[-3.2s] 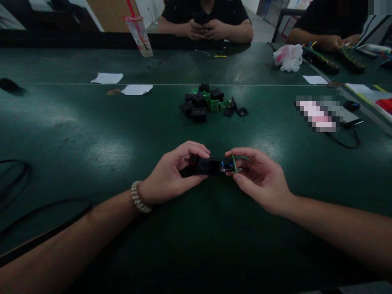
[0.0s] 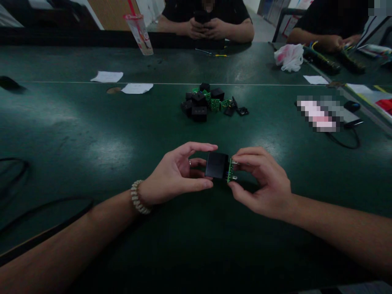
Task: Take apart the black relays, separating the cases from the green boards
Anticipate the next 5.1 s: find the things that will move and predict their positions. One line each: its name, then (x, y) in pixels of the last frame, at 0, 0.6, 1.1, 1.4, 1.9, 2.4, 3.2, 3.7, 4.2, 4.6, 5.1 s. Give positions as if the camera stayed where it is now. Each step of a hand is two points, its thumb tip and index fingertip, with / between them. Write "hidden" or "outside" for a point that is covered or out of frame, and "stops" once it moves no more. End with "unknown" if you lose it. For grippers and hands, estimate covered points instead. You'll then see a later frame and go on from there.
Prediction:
left hand: (213, 188)/(215, 154) (210, 180)/(210, 152) (214, 190)/(215, 158) (215, 190)/(215, 159) (215, 191)/(214, 159) stops
right hand: (233, 183)/(231, 163) (238, 179)/(241, 157) (230, 184)/(231, 164) (230, 184)/(230, 165) (229, 185)/(229, 165) (228, 185)/(228, 164) (229, 183)/(229, 164) (229, 184)/(229, 165) (228, 182)/(228, 166) stops

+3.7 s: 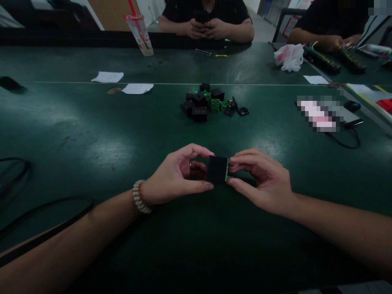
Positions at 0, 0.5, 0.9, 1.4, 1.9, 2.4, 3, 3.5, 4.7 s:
black relay case: (217, 169) (217, 170) (218, 170) (218, 170) (218, 169) (215, 174) (221, 172) (227, 163) (219, 165)
green relay circuit board: (227, 171) (228, 171) (228, 172) (227, 171) (225, 171) (224, 171) (224, 163) hidden (219, 172)
left hand: (214, 192)/(213, 159) (214, 191)/(214, 159) (214, 193)/(214, 160) (213, 193)/(213, 160) (215, 191)/(216, 161) (216, 186)/(216, 166) (211, 165)/(215, 159) (201, 151)/(213, 159) (212, 185)/(215, 163)
right hand: (229, 183)/(229, 164) (228, 182)/(229, 166) (228, 184)/(228, 165) (227, 183)/(226, 165) (226, 182)/(227, 168) (231, 182)/(225, 164) (229, 181)/(227, 160) (237, 158)/(234, 162) (229, 184)/(229, 163)

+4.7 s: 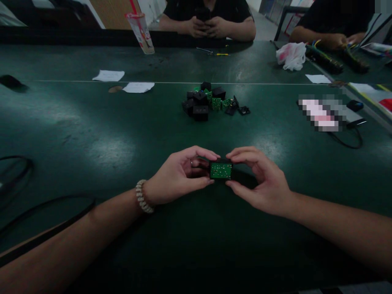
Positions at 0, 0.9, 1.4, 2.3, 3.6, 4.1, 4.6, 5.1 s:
black relay case: (220, 164) (222, 172) (223, 172) (223, 170) (221, 180) stops
left hand: (214, 184)/(217, 162) (216, 181)/(217, 163) (216, 190)/(217, 164) (211, 166)/(215, 164) (215, 188)/(218, 184) (215, 188)/(220, 188) (215, 186)/(219, 187) (213, 185)/(217, 186)
right hand: (230, 183)/(231, 163) (229, 175)/(230, 169) (230, 172)/(230, 168) (229, 184)/(228, 174) (226, 191)/(228, 166) (229, 189)/(224, 182) (229, 188)/(224, 181) (231, 188)/(228, 175)

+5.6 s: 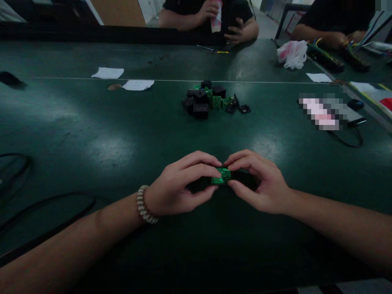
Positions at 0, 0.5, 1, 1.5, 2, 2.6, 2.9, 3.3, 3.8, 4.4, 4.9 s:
flat black relay cover: (244, 109) (244, 109) (244, 109) (242, 102) (243, 102) (244, 104) (237, 114) (233, 149) (239, 156) (244, 149) (238, 154)
right hand: (230, 184)/(228, 174) (240, 152)/(236, 147) (237, 109)/(239, 95) (238, 104)/(236, 103) (238, 100)/(237, 103) (234, 104)/(238, 102) (225, 116)/(228, 110) (230, 139)/(229, 136) (235, 164)/(234, 140) (238, 157)/(234, 138) (233, 169)/(229, 140)

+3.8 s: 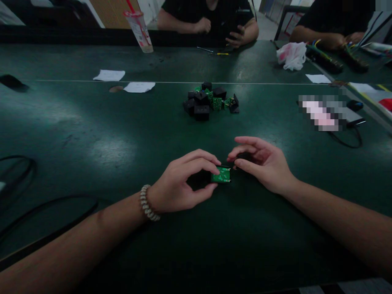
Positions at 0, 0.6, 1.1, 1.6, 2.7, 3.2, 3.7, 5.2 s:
flat black relay cover: (241, 158) (245, 152) (240, 157) (239, 163) (231, 175) (243, 154) (250, 119) (253, 100)
left hand: (214, 183)/(219, 177) (214, 181)/(220, 176) (213, 181)/(219, 177) (215, 182)/(219, 176) (213, 180)/(213, 172) (213, 179)/(212, 169) (213, 180)/(211, 173) (213, 181)/(212, 175)
right hand: (235, 166)/(234, 142) (239, 159)/(235, 139) (234, 170)/(230, 142) (232, 182)/(234, 153) (222, 189)/(225, 167) (243, 154)/(238, 152) (244, 117)/(253, 114) (214, 110)/(207, 96)

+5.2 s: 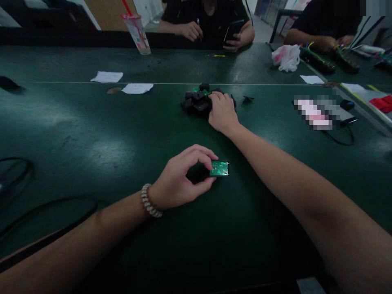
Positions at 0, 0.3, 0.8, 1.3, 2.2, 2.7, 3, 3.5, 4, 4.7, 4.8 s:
green relay circuit board: hidden hidden (214, 106) (223, 133) (239, 151) (237, 156) (240, 159) (236, 138) (241, 101) stops
right hand: (212, 110)/(205, 96) (216, 105)/(205, 104) (217, 109)/(205, 104) (218, 134)/(222, 129) (244, 138)/(235, 146) (241, 161)/(236, 149) (234, 175)/(238, 153) (234, 144)/(237, 131) (241, 104)/(243, 97) (240, 101)/(239, 100) (239, 99)/(239, 99)

